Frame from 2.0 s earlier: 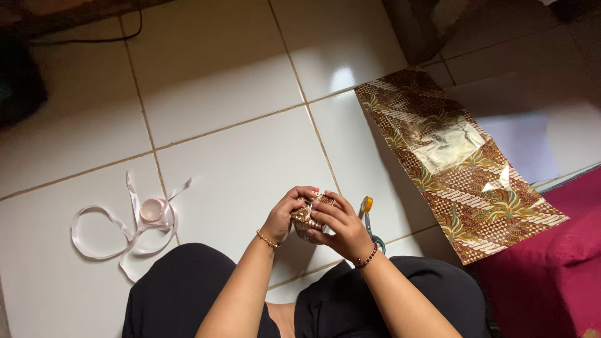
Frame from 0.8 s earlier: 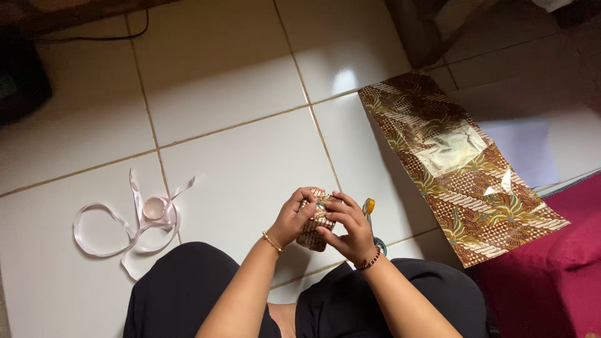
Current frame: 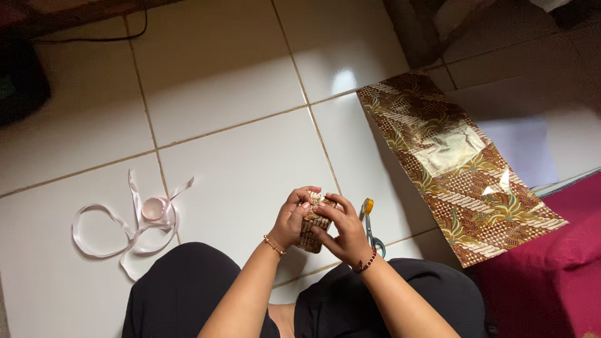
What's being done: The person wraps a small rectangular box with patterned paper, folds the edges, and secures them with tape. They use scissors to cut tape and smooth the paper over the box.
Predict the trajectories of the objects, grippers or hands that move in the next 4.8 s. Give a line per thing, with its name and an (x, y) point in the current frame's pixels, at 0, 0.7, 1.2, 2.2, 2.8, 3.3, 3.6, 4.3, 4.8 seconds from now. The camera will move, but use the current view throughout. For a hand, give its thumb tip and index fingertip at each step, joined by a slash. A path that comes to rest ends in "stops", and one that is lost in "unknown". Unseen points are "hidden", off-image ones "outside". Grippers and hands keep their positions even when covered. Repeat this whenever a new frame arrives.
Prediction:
small box wrapped in patterned paper: (316, 223) (314, 224) (319, 220) (322, 218) (324, 219) (326, 223) (323, 215) (319, 206) (320, 208)
left hand: (307, 205)/(310, 202) (304, 195)/(315, 192) (303, 200)/(311, 201) (307, 200)/(316, 202) (313, 200)/(306, 202) (314, 203)/(307, 198) (310, 208)/(315, 195) (304, 199)/(305, 186) (312, 206)/(312, 189)
right hand: (314, 228)/(319, 203) (328, 213)/(351, 182) (340, 200)/(339, 192) (321, 218)/(323, 203) (321, 216)/(328, 206) (322, 218)/(328, 207) (327, 210)/(332, 200) (335, 203)/(333, 193) (326, 207)/(333, 195)

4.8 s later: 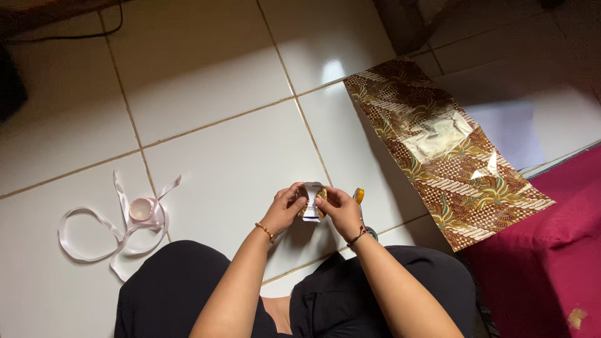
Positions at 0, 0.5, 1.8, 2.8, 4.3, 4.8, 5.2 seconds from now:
left hand: (303, 200)/(303, 184) (305, 200)/(301, 188) (307, 217)/(309, 203) (309, 214)/(308, 203) (311, 217)/(312, 200) (308, 230)/(314, 201) (299, 221)/(312, 196)
right hand: (317, 201)/(324, 189) (315, 201)/(324, 191) (314, 218)/(311, 198) (317, 213)/(322, 209) (319, 216)/(320, 210) (325, 226)/(314, 201) (325, 222)/(324, 202)

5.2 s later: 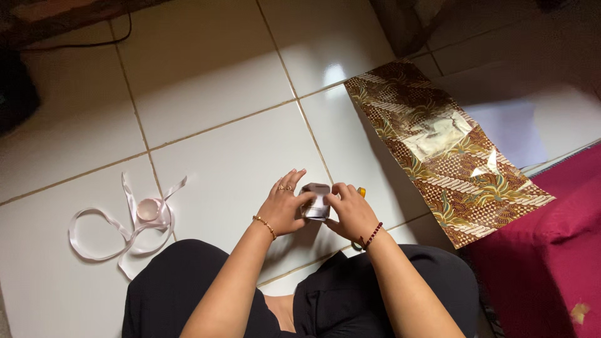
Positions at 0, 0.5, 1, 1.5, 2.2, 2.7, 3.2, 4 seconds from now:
left hand: (301, 221)/(314, 195) (305, 218)/(302, 200) (310, 209)/(297, 203) (311, 209)/(301, 195) (308, 210)/(303, 204) (308, 209)/(302, 206) (317, 217)/(302, 188) (292, 191)/(303, 193)
right hand: (326, 222)/(326, 201) (326, 219)/(333, 214) (321, 212)/(332, 213) (319, 208)/(330, 180) (320, 208)/(317, 197) (314, 213)/(312, 198) stops

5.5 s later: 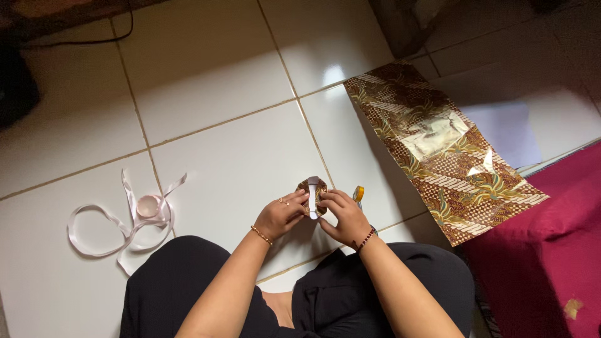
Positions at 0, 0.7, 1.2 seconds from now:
left hand: (302, 216)/(302, 211) (307, 207)/(305, 203) (304, 203)/(302, 194)
right hand: (322, 219)/(320, 206) (319, 208)/(321, 204) (317, 205)/(322, 203)

